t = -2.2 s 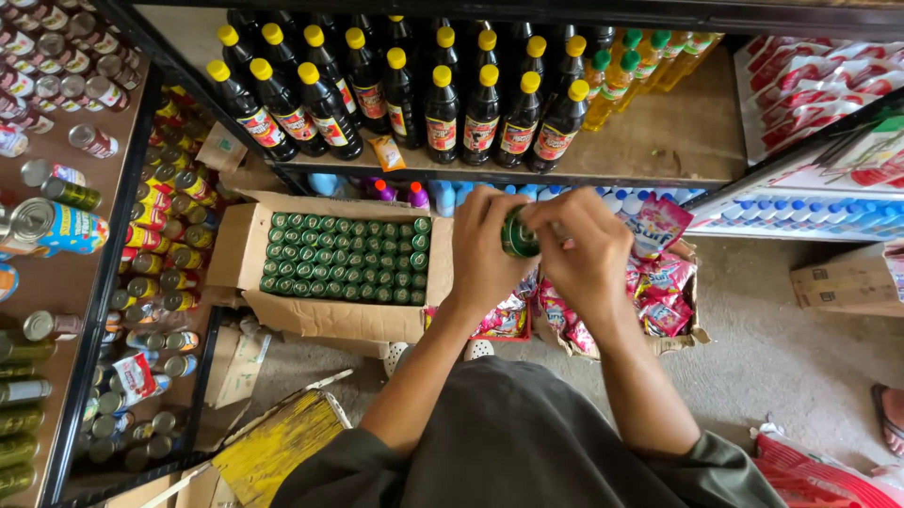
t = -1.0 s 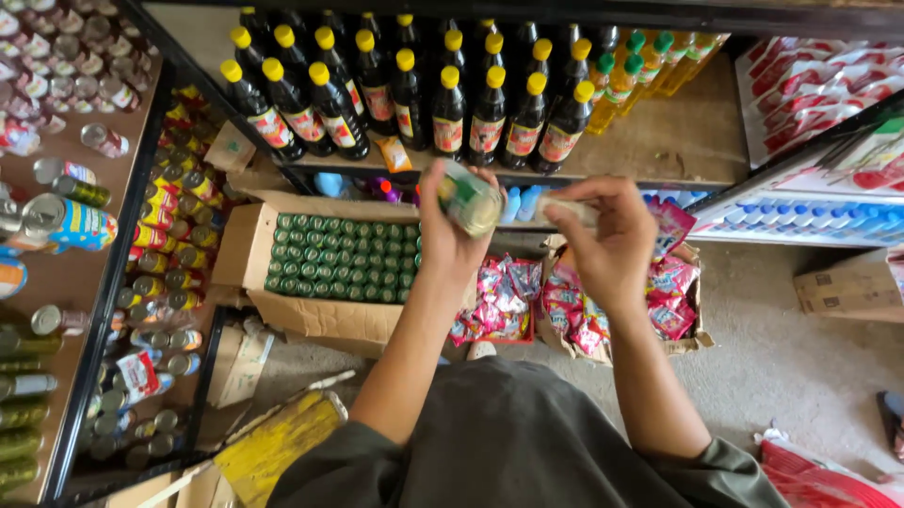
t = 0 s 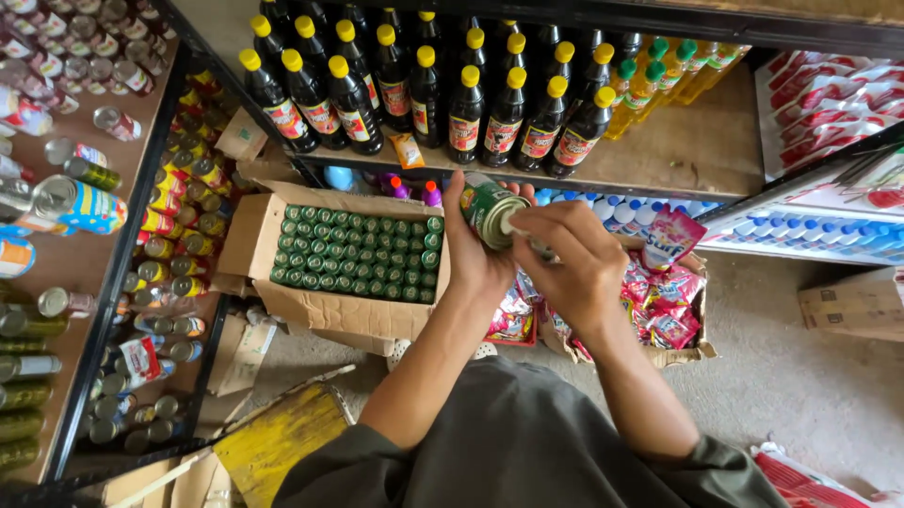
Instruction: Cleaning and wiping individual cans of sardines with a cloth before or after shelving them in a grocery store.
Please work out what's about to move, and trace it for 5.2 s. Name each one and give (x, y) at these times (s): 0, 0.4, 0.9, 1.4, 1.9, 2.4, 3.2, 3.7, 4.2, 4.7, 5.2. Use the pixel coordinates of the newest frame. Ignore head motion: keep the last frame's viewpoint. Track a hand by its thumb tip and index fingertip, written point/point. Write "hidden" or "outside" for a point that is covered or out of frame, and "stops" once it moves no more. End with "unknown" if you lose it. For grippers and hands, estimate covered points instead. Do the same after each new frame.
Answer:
green sardine can: (492, 210) (493, 207) (484, 211) (477, 212) (495, 208) (496, 210) (501, 211) (495, 211) (512, 152) outside outside
small white cloth: (525, 233) (503, 236) (507, 228) (500, 231) (496, 244) (520, 227) (531, 228) (510, 245) (590, 201) (628, 66) hidden
left hand: (461, 173)/(502, 186) (460, 170)/(504, 184) (456, 174)/(499, 187) (444, 175)/(486, 187) (462, 173)/(505, 188) (463, 174)/(506, 186) (465, 172)/(509, 184) (458, 171)/(500, 184) (499, 116)/(509, 125) (545, 28)/outside outside
right hand: (518, 222)/(511, 223) (503, 235)/(493, 236) (496, 224)/(487, 227) (499, 230)/(495, 239) (488, 245)/(480, 249) (516, 221)/(510, 228) (529, 221)/(522, 228) (513, 250)/(507, 248) (592, 204)/(579, 186) (615, 60)/(613, 52) outside/(616, 5)

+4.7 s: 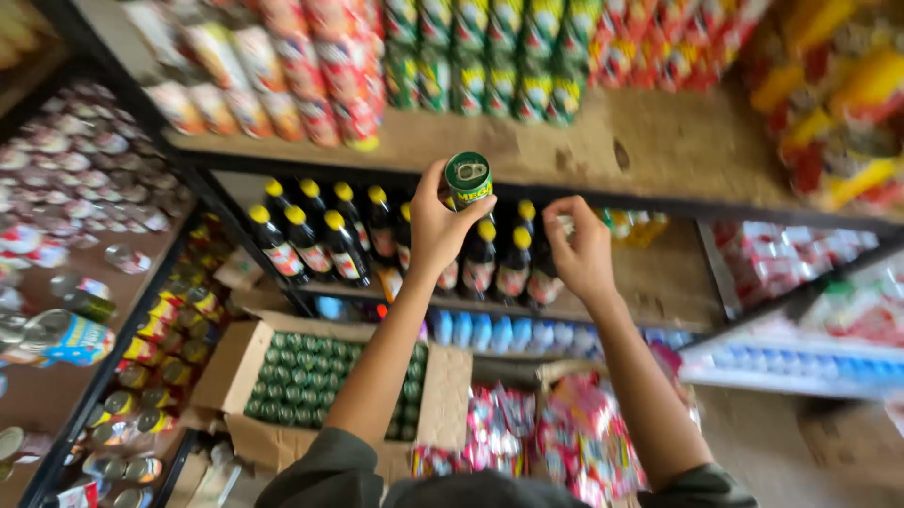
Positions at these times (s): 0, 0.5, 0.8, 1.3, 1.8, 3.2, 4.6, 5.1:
green sardine can: (468, 181) (420, 124) (407, 101) (407, 101) hidden hidden hidden hidden
green sardine can: hidden hidden hidden hidden hidden (432, 405) (491, 348) (505, 355)
small white cloth: (564, 224) hidden hidden hidden hidden (460, 409) (506, 332) (511, 340)
left hand: (495, 200)/(461, 161) (436, 143)/(400, 102) (421, 150)/(416, 139) (425, 153)/(410, 127) (460, 264)/(458, 244) (436, 417)/(429, 394) (487, 324)/(496, 314) (496, 326)/(509, 312)
right hand: (553, 220)/(550, 214) (545, 175)/(553, 179) (550, 177)/(557, 181) (549, 171)/(558, 173) (498, 231)/(494, 230) (460, 404)/(461, 398) (504, 338)/(504, 342) (509, 344)/(512, 353)

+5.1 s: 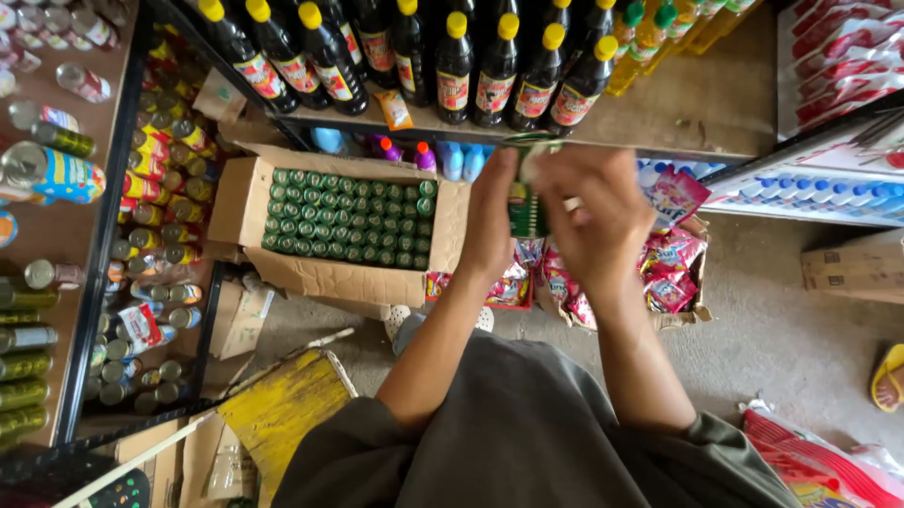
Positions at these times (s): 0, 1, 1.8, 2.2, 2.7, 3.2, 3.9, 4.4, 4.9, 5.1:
green sardine can: (528, 190) (486, 170) (481, 172) (501, 174) (504, 198) (499, 192) (489, 181) (500, 187) stops
small white cloth: (541, 169) (488, 218) (489, 218) (498, 203) (515, 165) (511, 162) (505, 215) (538, 187) stops
left hand: (517, 151)/(535, 133) (470, 145)/(487, 125) (462, 146)/(495, 139) (469, 162)/(475, 136) (492, 162)/(493, 132) (494, 154)/(507, 124) (469, 154)/(476, 145) (488, 171)/(487, 149) stops
right hand: (537, 175)/(540, 187) (488, 231)/(483, 229) (485, 221)/(482, 220) (489, 212)/(488, 208) (507, 161)/(519, 169) (503, 161)/(515, 169) (490, 216)/(498, 206) (511, 171)/(533, 171) stops

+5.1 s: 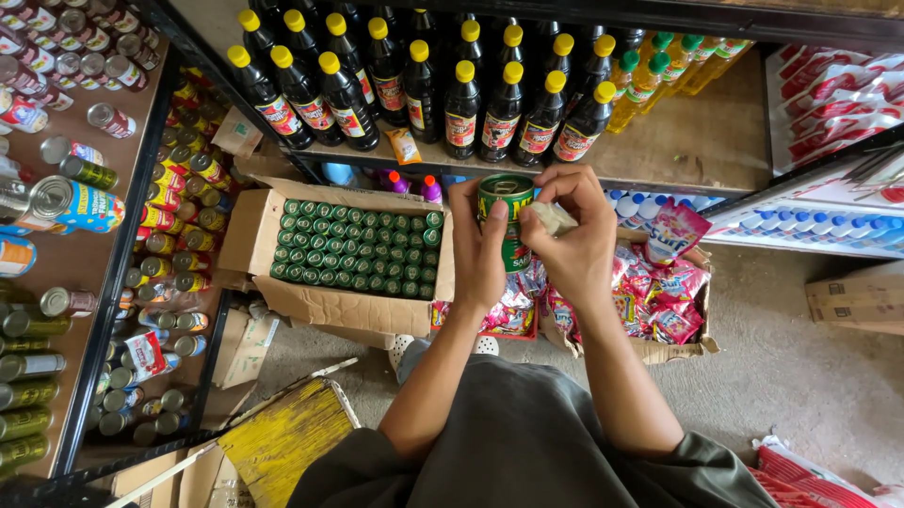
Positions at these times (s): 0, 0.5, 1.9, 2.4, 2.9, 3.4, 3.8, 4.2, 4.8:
green sardine can: (508, 217) (505, 227) (509, 235) (508, 236) (493, 218) (513, 232) (515, 233) (517, 225) (499, 218)
small white cloth: (548, 217) (557, 214) (557, 215) (556, 216) (500, 241) (513, 214) (527, 190) (536, 175) (505, 216)
left hand: (501, 205)/(495, 184) (498, 205)/(496, 190) (501, 209)/(500, 202) (502, 210)/(499, 203) (475, 197)/(480, 193) (494, 201)/(505, 195) (501, 200)/(516, 193) (491, 195)/(520, 189) (459, 193)/(485, 183)
right hand: (521, 206)/(539, 201) (517, 216)/(523, 196) (526, 221)/(531, 203) (526, 220)/(532, 205) (502, 259)/(487, 258) (513, 217)/(503, 221) (535, 202)/(532, 211) (548, 189)/(540, 186) (517, 230)/(502, 228)

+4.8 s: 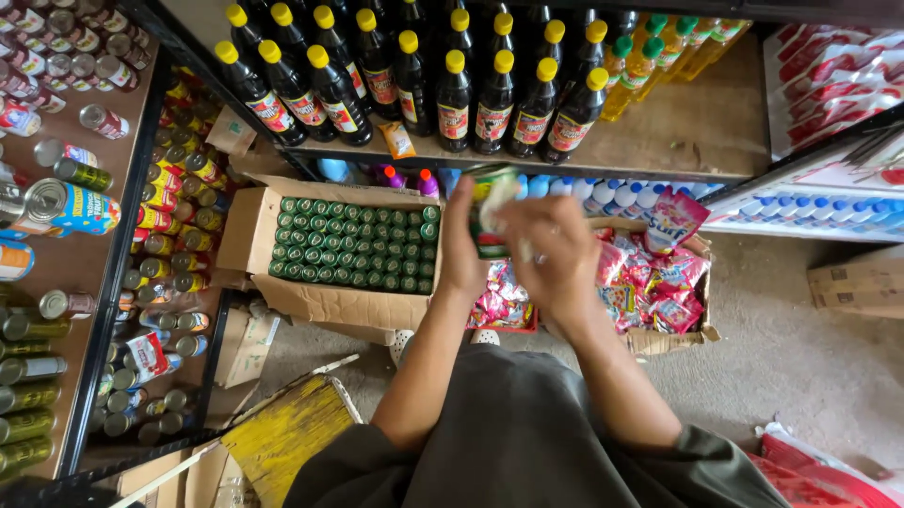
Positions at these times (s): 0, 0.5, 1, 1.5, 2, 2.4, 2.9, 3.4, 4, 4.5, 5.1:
green sardine can: (493, 212) (489, 202) (496, 195) (505, 209) (493, 199) (500, 205) (480, 205) (492, 215) (504, 228) (501, 230) (498, 212)
small white cloth: (497, 209) (507, 259) (511, 246) (534, 247) (492, 242) (494, 222) (487, 249) (489, 229) (506, 199) (510, 201) (492, 227)
left hand: (453, 187)/(479, 177) (481, 187)/(497, 170) (469, 182)/(498, 163) (484, 175)/(508, 161) (469, 178)/(498, 159) (470, 178)/(506, 157) (455, 178)/(472, 173) (461, 189)/(483, 183) (485, 193)/(509, 184) (484, 189)/(513, 182) (469, 187)/(470, 176)
right hand: (509, 223)/(495, 221) (498, 257)/(492, 254) (513, 236)/(505, 243) (518, 234)/(504, 228) (493, 278)/(482, 255) (516, 233)/(493, 231) (506, 257)/(484, 260) (517, 230)/(500, 231) (520, 214)/(514, 217) (515, 215)/(514, 219) (498, 237)/(503, 250)

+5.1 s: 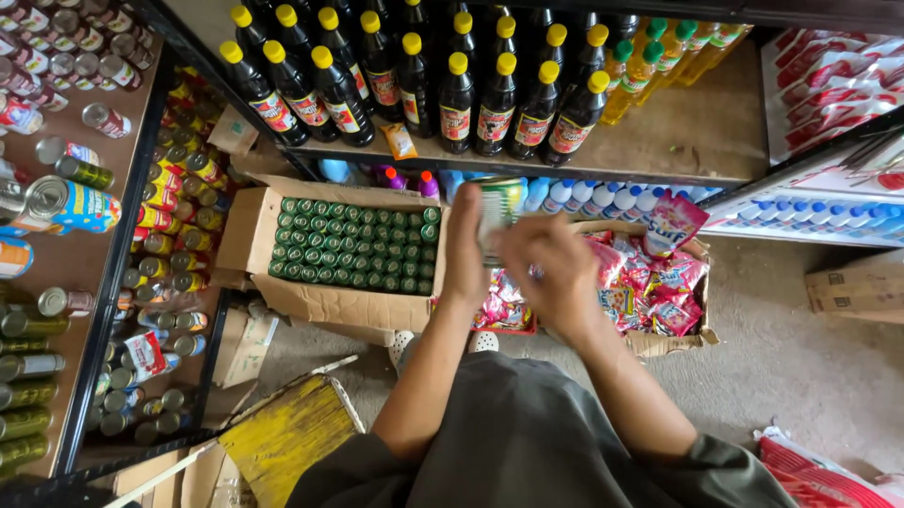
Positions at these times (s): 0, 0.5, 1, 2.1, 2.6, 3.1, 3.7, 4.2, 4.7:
green sardine can: (499, 216) (500, 222) (516, 229) (480, 207) (497, 213) (509, 235) (493, 223) (478, 213) (464, 212)
small white cloth: (493, 230) (497, 195) (519, 180) (480, 243) (495, 247) (516, 190) (491, 231) (484, 257) (463, 247)
left hand: (470, 191)/(470, 180) (467, 184)/(511, 200) (501, 190)/(513, 165) (470, 185)/(471, 169) (474, 195)/(480, 176) (494, 199)/(512, 176) (468, 202)/(497, 189) (441, 191)/(488, 191) (438, 195)/(452, 183)
right hand: (498, 240)/(503, 253) (506, 204)/(506, 208) (528, 186)/(525, 181) (488, 256)/(487, 253) (492, 246)/(500, 248) (522, 193)/(522, 193) (494, 242)/(501, 242) (486, 265)/(497, 265) (465, 256)/(464, 249)

